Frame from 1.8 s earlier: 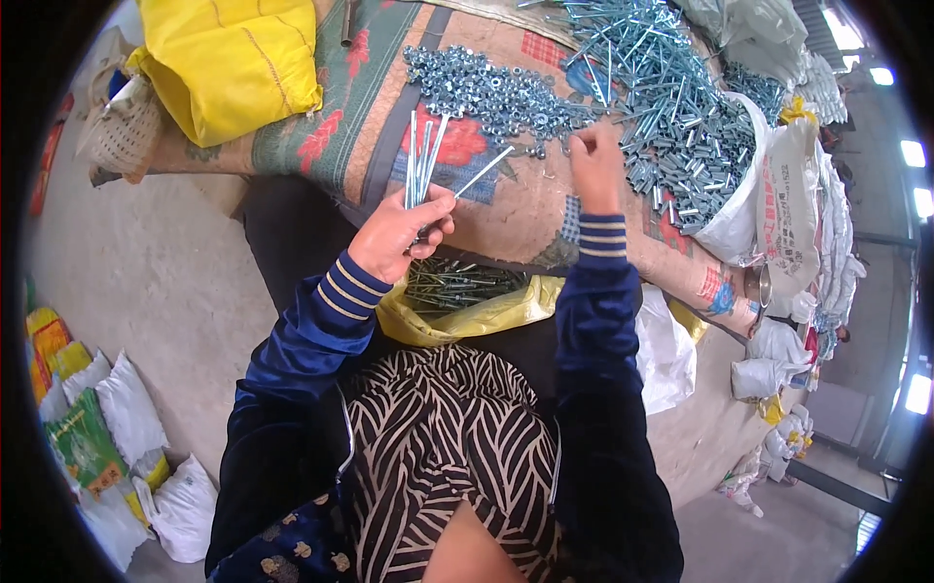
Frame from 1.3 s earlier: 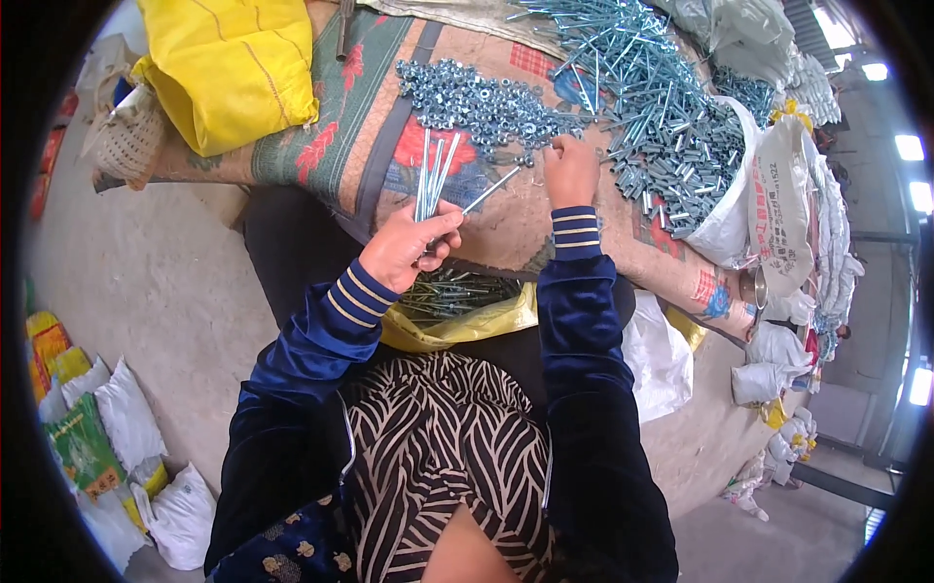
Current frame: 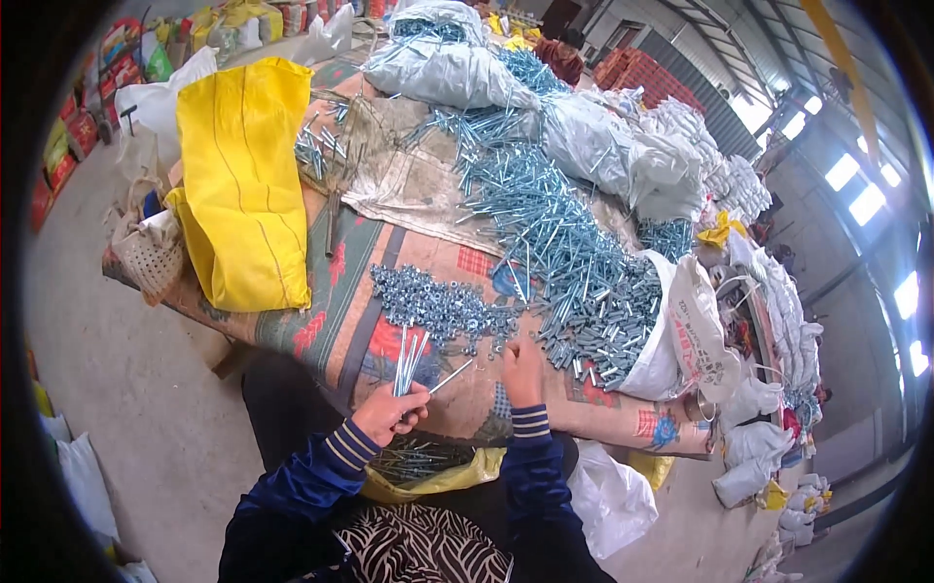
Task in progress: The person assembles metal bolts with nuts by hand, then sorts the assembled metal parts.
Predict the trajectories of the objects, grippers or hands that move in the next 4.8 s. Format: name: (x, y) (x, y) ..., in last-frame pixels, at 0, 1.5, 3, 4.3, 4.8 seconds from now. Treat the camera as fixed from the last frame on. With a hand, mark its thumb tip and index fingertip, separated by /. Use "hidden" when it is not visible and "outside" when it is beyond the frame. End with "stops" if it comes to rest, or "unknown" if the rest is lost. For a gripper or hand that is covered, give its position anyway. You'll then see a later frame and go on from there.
bunch of long metal bolts: (407, 364) (418, 359) (409, 360) (450, 358) (454, 338)
long silver bolt: (451, 377) (456, 374) (458, 372) (498, 381) (494, 357)
small silver nut: hidden hidden hidden (485, 385) (478, 362)
left hand: (427, 395)/(424, 396) (436, 389)/(434, 390) (430, 391)/(427, 389) (460, 399)/(457, 394) (453, 372)/(452, 370)
right hand: (509, 349)/(511, 349) (482, 360)/(485, 346) (492, 357)/(491, 349) (512, 362)/(499, 356) (512, 330)/(496, 341)

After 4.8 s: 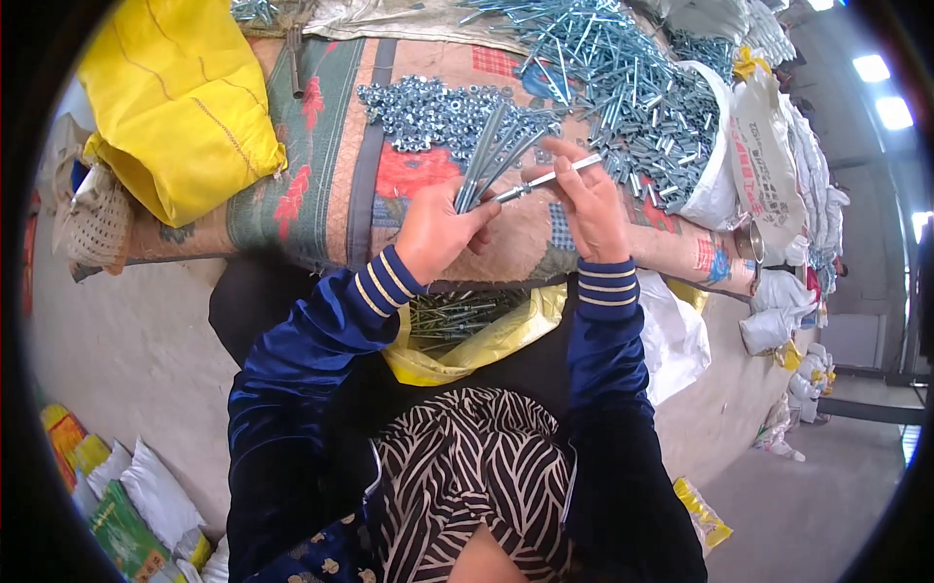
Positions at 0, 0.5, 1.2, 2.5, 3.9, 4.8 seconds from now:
bunch of long metal bolts: (487, 160) (479, 174) (489, 185) (474, 194) (428, 166) (409, 159)
long silver bolt: hidden hidden hidden (503, 215) (492, 179) (475, 162)
left hand: (493, 207)/(490, 204) (490, 220)/(485, 221) (491, 220)/(488, 223) (483, 239)/(489, 235) (455, 204)/(453, 205) (447, 197)/(445, 193)
right hand: (569, 142)/(546, 158) (522, 193)/(515, 182) (516, 192)/(510, 189) (548, 199)/(531, 186) (545, 156)/(542, 156) (516, 149)/(519, 143)

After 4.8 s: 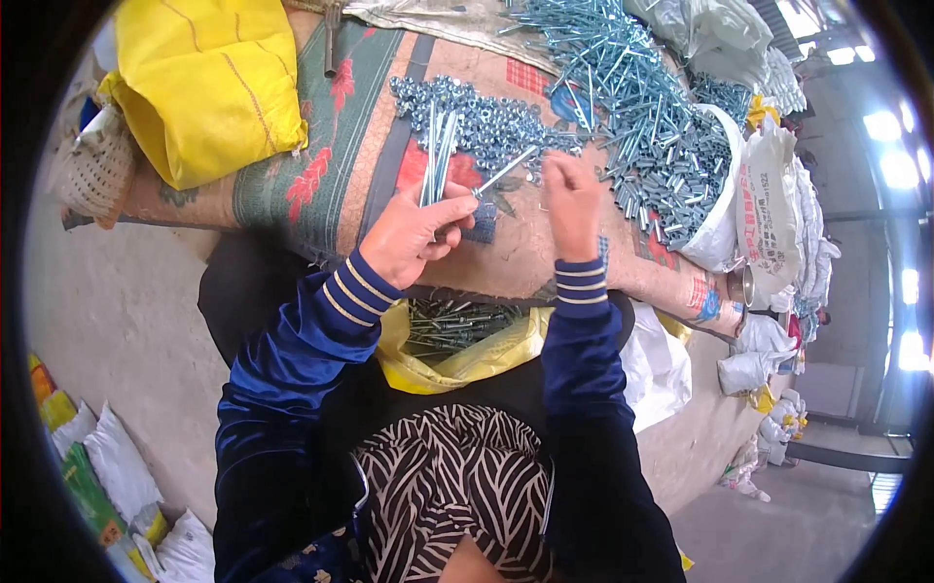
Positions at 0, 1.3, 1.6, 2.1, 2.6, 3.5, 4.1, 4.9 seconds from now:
bunch of long metal bolts: (436, 157) (443, 161) (459, 165) (460, 166) (457, 163) (466, 165) (450, 162) (466, 186)
long silver bolt: (504, 172) (515, 203) (534, 190) (540, 192) (529, 191) (536, 190) (508, 253) hidden
short metal sleeve: hidden (472, 227) (498, 211) (501, 208) (493, 203) (496, 204) (495, 273) hidden
small silver nut: hidden hidden (537, 189) (527, 197) (521, 193) (516, 196) hidden hidden
left hand: (470, 203)/(467, 199) (467, 192)/(483, 202) (470, 189)/(479, 212) (485, 212)/(479, 210) (477, 220)/(474, 203) (480, 220)/(475, 205) (463, 200)/(471, 207) (486, 223)/(491, 234)
right hand: (540, 165)/(544, 160) (545, 182)/(566, 171) (534, 179)/(530, 175) (550, 176)/(543, 175) (541, 185)/(542, 194) (545, 176)/(542, 157) (527, 248)/(532, 239) (587, 197)/(581, 179)

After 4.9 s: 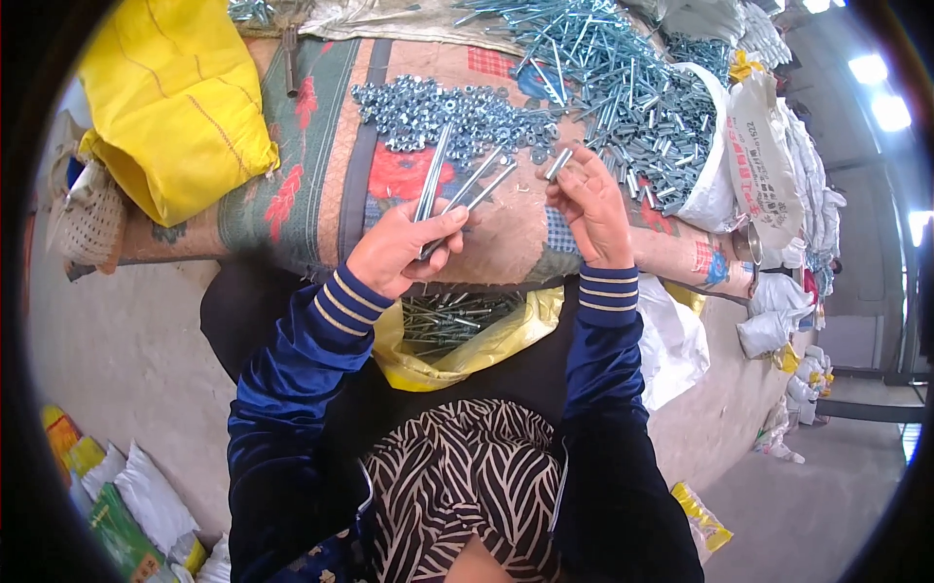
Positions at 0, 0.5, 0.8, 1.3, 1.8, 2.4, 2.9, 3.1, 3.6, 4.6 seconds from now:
bunch of long metal bolts: (436, 179) (433, 172) (417, 163) (398, 154) (395, 151) (430, 175) (433, 166) (429, 172) (416, 150) (399, 152)
long silver bolt: (485, 194) (480, 208) (467, 179) (447, 161) (449, 158) (485, 191) (491, 186) (487, 192) (481, 166) (458, 165)
short metal sleeve: (559, 165) (442, 237) (424, 229) (411, 217) (413, 212) (432, 238) (438, 233) (438, 240) (430, 220) (417, 216)
left hand: (460, 213)/(470, 223) (454, 195)/(470, 205) (449, 189)/(456, 202) (431, 175)/(439, 185) (431, 174)/(439, 181) (460, 208)/(460, 215) (467, 204)/(465, 210) (464, 207)/(465, 215) (457, 188)/(454, 194) (438, 185)/(440, 184)
right hand: (564, 172)/(556, 155) (482, 209)/(478, 196) (556, 164)/(556, 158) (534, 165)/(536, 163) (542, 165)/(549, 168) (529, 164)/(531, 156) (526, 159)/(525, 147) (525, 169)/(524, 155) (516, 149)/(512, 133) (504, 159)/(508, 149)

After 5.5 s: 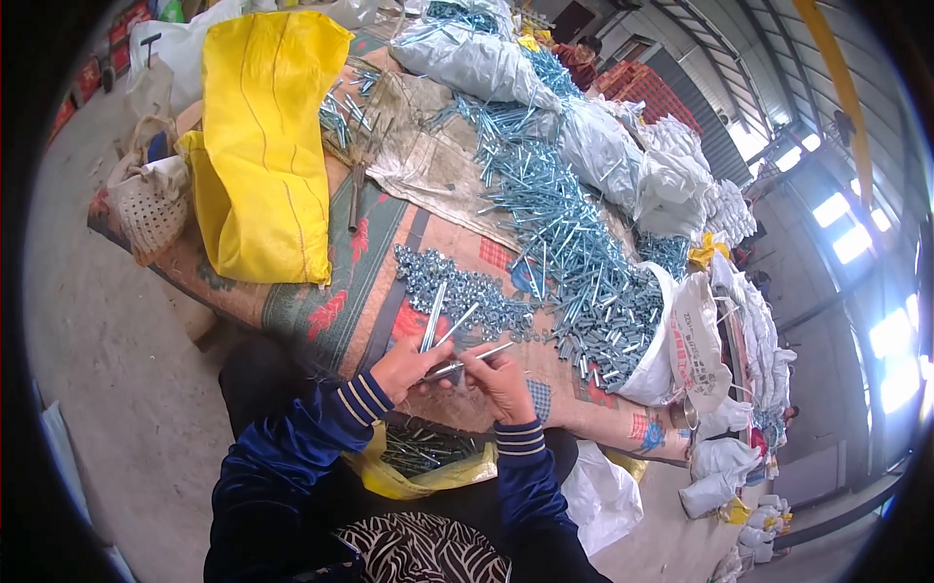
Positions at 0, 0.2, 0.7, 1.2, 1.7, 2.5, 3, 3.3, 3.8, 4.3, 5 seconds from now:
bunch of long metal bolts: (435, 319) (446, 338) (464, 336) (447, 343) (444, 341) (439, 330) (454, 343) (457, 325) (425, 312) (439, 324) (437, 331)
long silver bolt: (473, 360) (485, 356) (509, 352) (506, 354) (501, 352) (495, 348) (502, 353) (507, 341) hidden hidden hidden
long silver bolt: hidden hidden hidden hidden hidden hidden hidden hidden hidden (467, 333) (463, 363)
short metal sleeve: (442, 372) (454, 369) (485, 363) (473, 361) (468, 361) (461, 356) (465, 362) (472, 351) hidden hidden hidden
small silver nut: hidden hidden hidden hidden (505, 351) (475, 352) (482, 349) (486, 348) hidden hidden hidden
left hand: (451, 346)/(454, 354) (457, 361)/(459, 374) (470, 367)/(468, 377) (459, 363)/(457, 369) (455, 366)/(451, 372) (449, 361)/(446, 364) (453, 365)/(448, 367) (458, 361)/(454, 361) (437, 340)/(445, 349) (451, 355)/(457, 358) (450, 350)/(457, 362)
right hand: (466, 359)/(465, 358) (493, 346)/(488, 345) (510, 345)/(503, 346) (519, 332)/(506, 327) (499, 353)/(501, 349) (474, 349)/(474, 344) (474, 355)/(477, 352) (489, 347)/(487, 342) (517, 356)/(521, 350) (551, 317)/(561, 310) (463, 371)/(462, 364)

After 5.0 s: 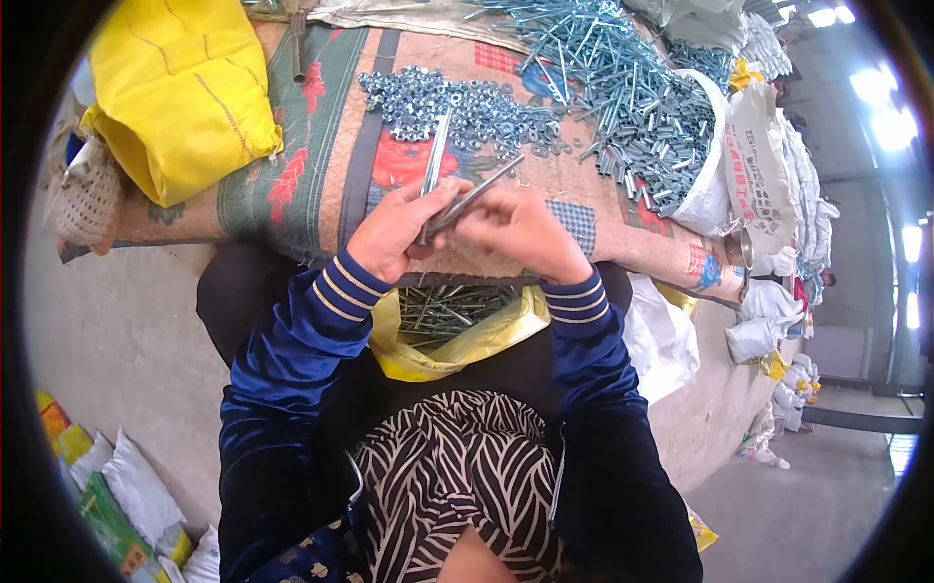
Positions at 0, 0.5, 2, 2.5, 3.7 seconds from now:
bunch of long metal bolts: (435, 159) (413, 148) (434, 166) (441, 169) (437, 157)
long silver bolt: (479, 194) (444, 153) (484, 172) (492, 178) (488, 189)
short metal sleeve: (442, 223) (414, 222) hidden (437, 235) (446, 216)
left hand: (455, 180)/(470, 194) (439, 166)/(456, 176) (463, 199)/(467, 201) (470, 204)/(479, 209) (464, 191)/(467, 204)
right hand: (479, 205)/(478, 196) (580, 142)/(583, 140) (552, 150)/(556, 151) (531, 159)/(534, 149) (506, 175)/(509, 169)

